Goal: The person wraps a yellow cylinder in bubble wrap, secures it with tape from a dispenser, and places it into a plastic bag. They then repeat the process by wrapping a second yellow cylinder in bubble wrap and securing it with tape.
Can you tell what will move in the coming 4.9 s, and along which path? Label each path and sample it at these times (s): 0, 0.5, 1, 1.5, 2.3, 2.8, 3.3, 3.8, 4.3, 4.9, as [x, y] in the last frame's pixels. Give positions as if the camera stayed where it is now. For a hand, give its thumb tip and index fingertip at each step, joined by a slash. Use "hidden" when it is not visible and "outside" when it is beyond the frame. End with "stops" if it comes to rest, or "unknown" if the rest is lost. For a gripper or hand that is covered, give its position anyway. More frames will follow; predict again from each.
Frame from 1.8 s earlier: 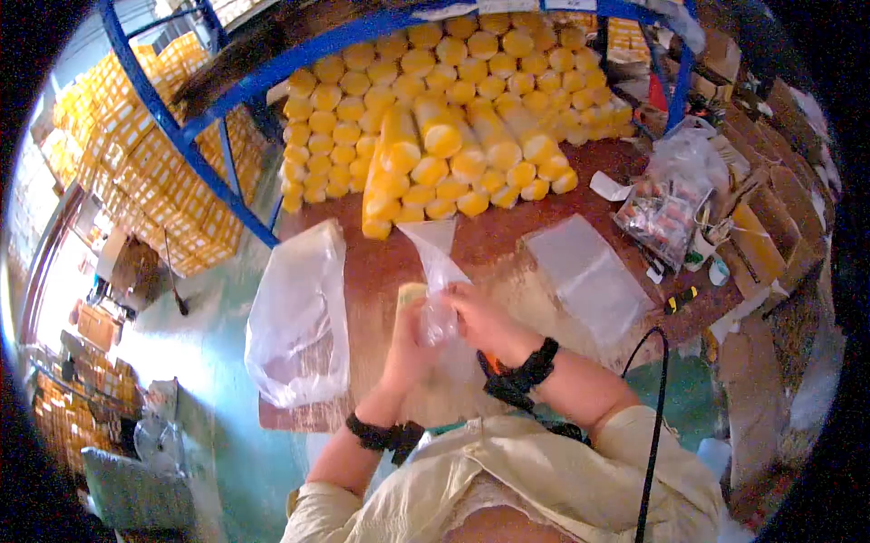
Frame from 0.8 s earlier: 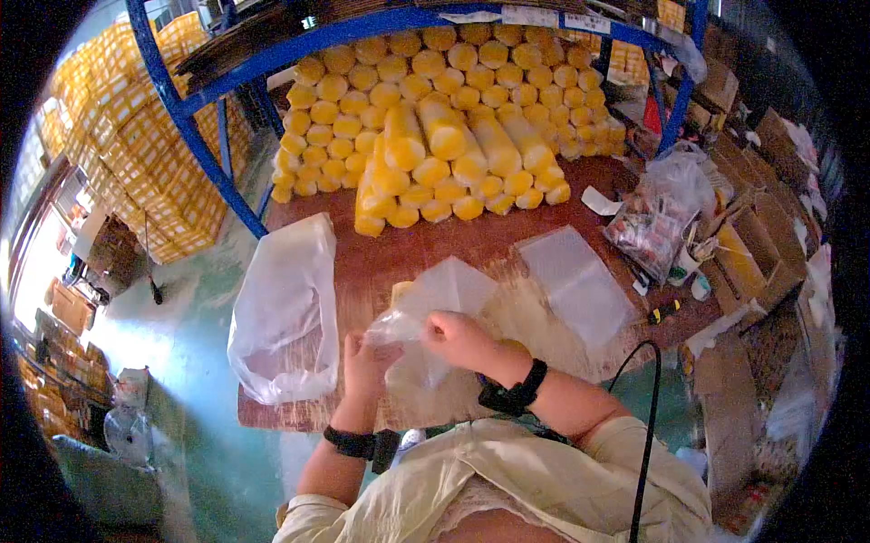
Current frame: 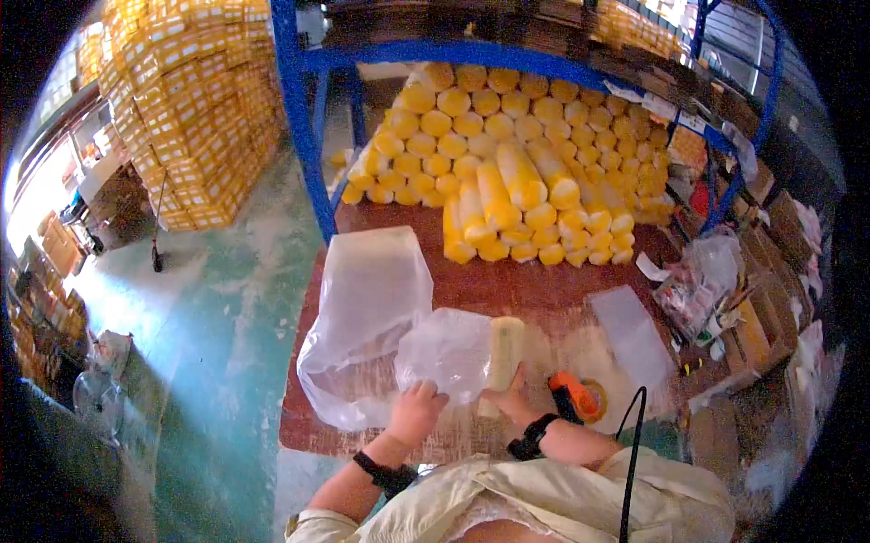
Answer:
cream-yellow cylinder: [503, 364] [566, 390] [589, 431] [554, 410] [487, 395] [490, 400] [498, 410] [493, 385] [481, 402] [483, 389]
clear bubble wrap bag: [446, 353] [492, 346] [569, 357] [552, 336] [477, 346] [495, 393] [526, 409] [493, 385] [481, 398] [483, 389]
left hand: [438, 403]/[441, 400] [491, 337]/[491, 332] [558, 381]/[560, 363] [541, 391]/[542, 364] [476, 402]/[505, 405] [439, 447]/[468, 436] [478, 373]/[483, 360] [480, 388]/[483, 378] [438, 392]/[435, 381] [479, 399]/[491, 369]
right hand: [480, 389]/[521, 360] [590, 420]/[568, 412] [617, 450]/[589, 426] [584, 440]/[562, 410] [512, 371]/[515, 368] [514, 366]/[522, 377] [559, 374]/[569, 372] [505, 380]/[509, 373] [514, 379]/[514, 375] [514, 384]/[514, 381]

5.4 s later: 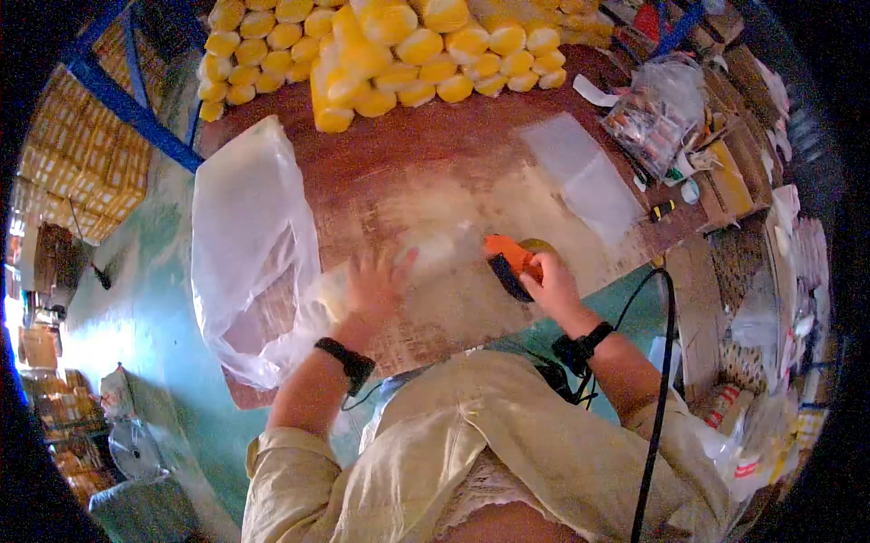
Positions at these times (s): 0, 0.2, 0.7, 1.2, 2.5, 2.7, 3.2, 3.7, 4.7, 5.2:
cream-yellow cylinder: [385, 269] [384, 260] [385, 267] [377, 268] [377, 208] [383, 220] [370, 202] [372, 183] [390, 225] [392, 222]
clear bubble wrap bag: [394, 265] [394, 256] [393, 263] [377, 268] [382, 206] [387, 219] [375, 201] [374, 181] [393, 223] [394, 220]
orange and blue tape dispenser: [518, 263] [516, 264] [529, 281] [462, 268] [439, 261] [438, 264] [444, 245] [452, 232] [494, 268] [475, 254]
left hand: [401, 296]/[412, 247] [397, 286]/[406, 236] [396, 277]/[407, 243] [402, 279]/[406, 245] [412, 186]/[414, 173] [420, 188]/[420, 186] [374, 234]/[385, 182] [371, 180]/[372, 162] [396, 240]/[404, 189] [394, 229]/[405, 192]
right hand: [520, 275]/[535, 261] [511, 300]/[527, 273] [531, 313]/[544, 282] [457, 272]/[459, 277] [438, 264]/[438, 268] [437, 265]/[434, 269] [444, 244]/[439, 252] [451, 226]/[448, 236] [493, 259]/[491, 271] [470, 230]/[466, 250]

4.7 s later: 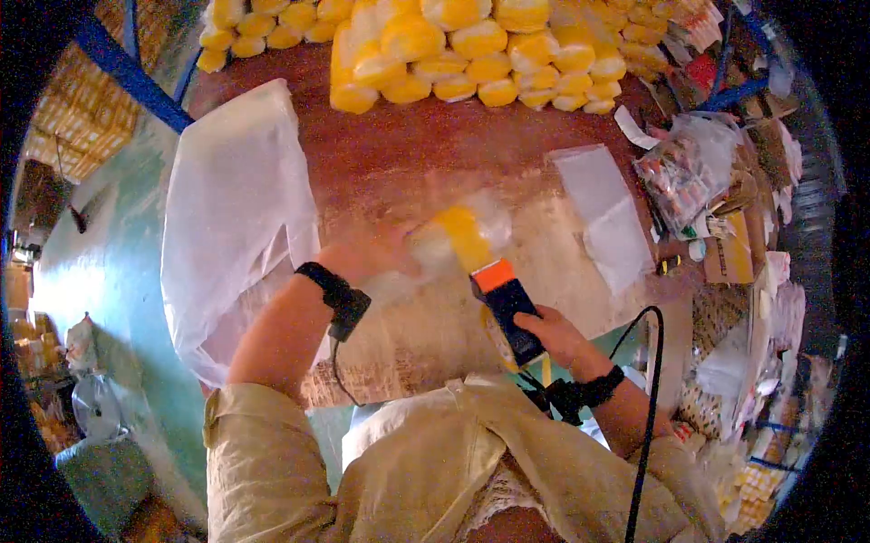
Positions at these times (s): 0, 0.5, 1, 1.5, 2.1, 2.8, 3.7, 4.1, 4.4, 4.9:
cream-yellow cylinder: [411, 257] [411, 249] [412, 251] [408, 247] [401, 231] [394, 216] [445, 248] [427, 248] [404, 238] [397, 234]
clear bubble wrap bag: [415, 255] [414, 247] [415, 249] [408, 247] [401, 231] [394, 216] [445, 248] [427, 248] [404, 238] [397, 234]
orange and blue tape dispenser: [510, 314] [492, 295] [496, 324] [396, 323] [416, 321] [405, 314] [490, 354] [451, 343] [411, 318] [424, 330]
left hand: [416, 277]/[433, 214] [414, 262]/[430, 213] [357, 308]/[354, 263] [353, 300]/[344, 253] [346, 282]/[335, 242] [357, 224]/[362, 199] [439, 287]/[416, 221] [415, 272]/[413, 225] [402, 246]/[409, 216] [392, 240]/[405, 215]
right hand: [515, 312]/[507, 319] [497, 274]/[487, 293] [501, 327]/[495, 334] [387, 327]/[389, 329] [410, 317]/[412, 331] [404, 313]/[409, 326] [497, 358]/[503, 360] [456, 345]/[464, 349] [411, 316]/[420, 321] [425, 330]/[427, 327]

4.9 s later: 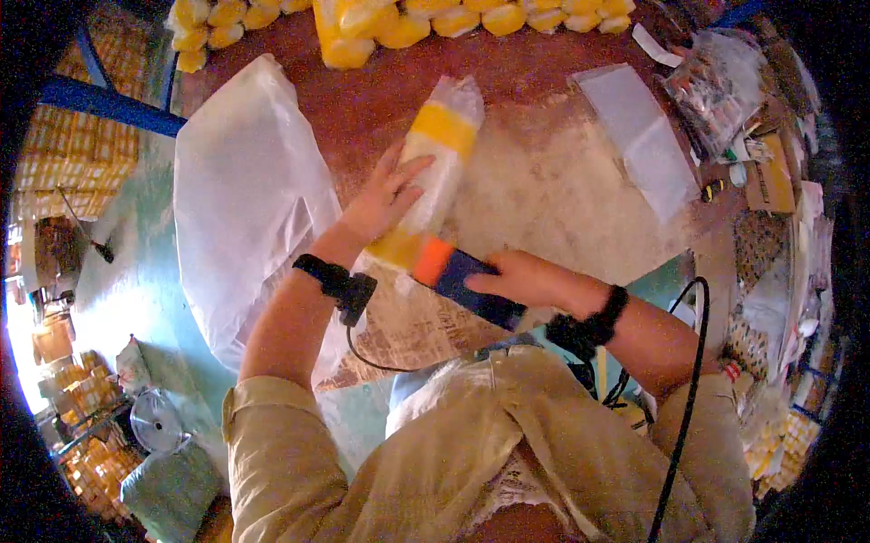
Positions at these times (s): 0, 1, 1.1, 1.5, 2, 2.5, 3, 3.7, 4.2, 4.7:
cream-yellow cylinder: [421, 182] [386, 166] [385, 169] [389, 167] [406, 168] [411, 212] [430, 274] [424, 376] [421, 376] [411, 365]
clear bubble wrap bag: [421, 182] [386, 166] [385, 169] [389, 167] [406, 168] [411, 212] [423, 265] [422, 369] [421, 370] [409, 359]
orange and blue tape dispenser: [466, 284] [455, 252] [450, 256] [442, 262] [533, 223] [563, 212] stops
left hand: [417, 189]/[427, 160] [376, 201]/[357, 149] [377, 201]/[357, 149] [378, 203]/[358, 147] [423, 198]/[384, 128] [412, 214]/[381, 169] [446, 322]/[388, 222] [380, 352]/[383, 334] [374, 354]/[377, 343] [375, 339]/[370, 329]
right hand: [467, 284]/[470, 279] [443, 248]/[462, 260] [431, 256]/[458, 263] [413, 250]/[430, 270] [527, 250]/[548, 220] [472, 182]/[470, 178] [447, 237]/[453, 219] [451, 361]/[450, 348] [463, 375]/[446, 350] [421, 354]/[426, 339]

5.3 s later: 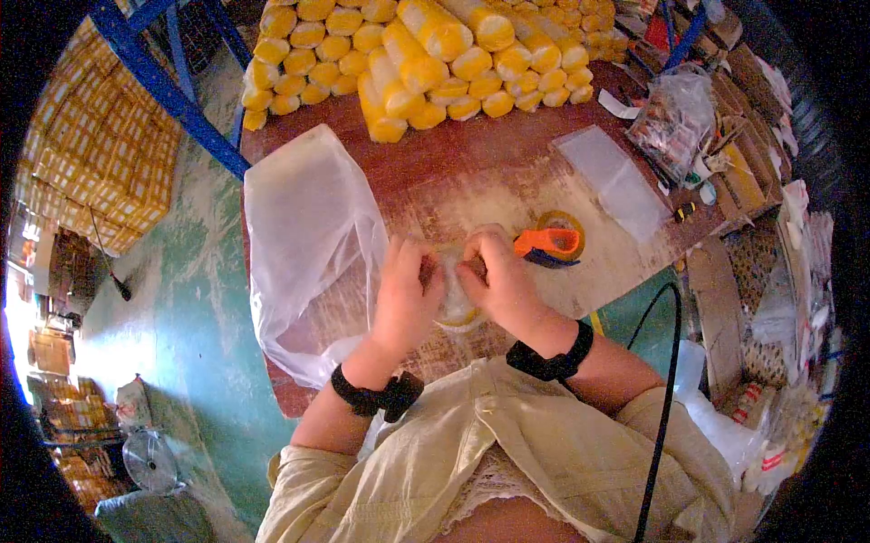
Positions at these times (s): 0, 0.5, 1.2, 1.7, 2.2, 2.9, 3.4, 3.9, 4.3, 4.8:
cream-yellow cylinder: [457, 288] [450, 286] [467, 270] [450, 297] [437, 297] [467, 264] [451, 255] [432, 242] [428, 252] [434, 253]
clear bubble wrap bag: [455, 284] [450, 286] [467, 270] [450, 297] [437, 297] [467, 264] [451, 255] [432, 242] [428, 252] [434, 253]
orange and blue tape dispenser: [551, 242] [541, 243] [590, 241] [569, 300] [583, 295] [575, 330] [514, 270] [532, 299] [510, 295] [535, 332]
left hand: [436, 273]/[432, 257] [429, 302]/[433, 278] [470, 313]/[462, 263] [480, 335]/[473, 292] [471, 332]/[462, 299] [473, 300]/[458, 255] [455, 248]/[453, 196] [416, 210]/[406, 173] [396, 211]/[384, 193] [396, 207]/[382, 195]
right hand: [464, 266]/[475, 259] [547, 232]/[552, 226] [585, 257]/[590, 228] [530, 255]/[521, 281] [537, 258]/[525, 280] [574, 317]/[558, 324] [523, 238]/[509, 258] [541, 272]/[526, 286] [512, 262]/[502, 285] [534, 305]/[522, 316]

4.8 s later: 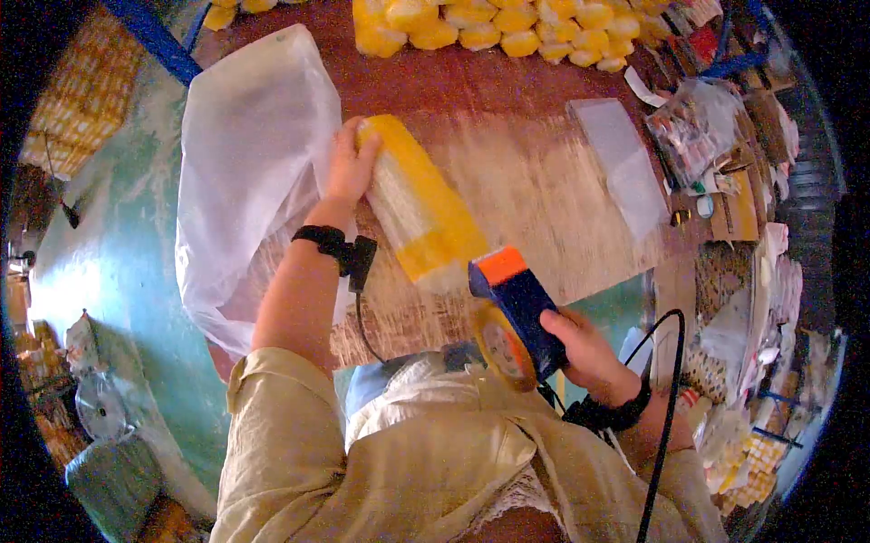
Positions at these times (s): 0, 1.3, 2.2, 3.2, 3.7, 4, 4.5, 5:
cream-yellow cylinder: [413, 204] [418, 187] [455, 180] [494, 205] [463, 222] [457, 231] [459, 239] [461, 241]
clear bubble wrap bag: [413, 204] [418, 187] [455, 180] [494, 205] [463, 222] [457, 231] [459, 239] [461, 241]
orange and blue tape dispenser: [515, 316] [489, 316] [512, 291] [421, 340] [405, 331] [448, 334] [394, 368] [405, 367]
left hand: [375, 138]/[359, 120] [449, 271]/[469, 246] [438, 220]/[484, 186] [485, 234]/[526, 197] [429, 226]/[477, 183] [435, 243]/[469, 184] [458, 248]/[465, 188] [454, 248]/[473, 193]
right hand: [542, 310]/[520, 315] [508, 310]/[490, 315] [539, 277]/[517, 283] [449, 325]/[424, 319] [434, 316]/[411, 307] [473, 325]/[451, 310] [416, 352]/[383, 354] [430, 347]/[398, 347]

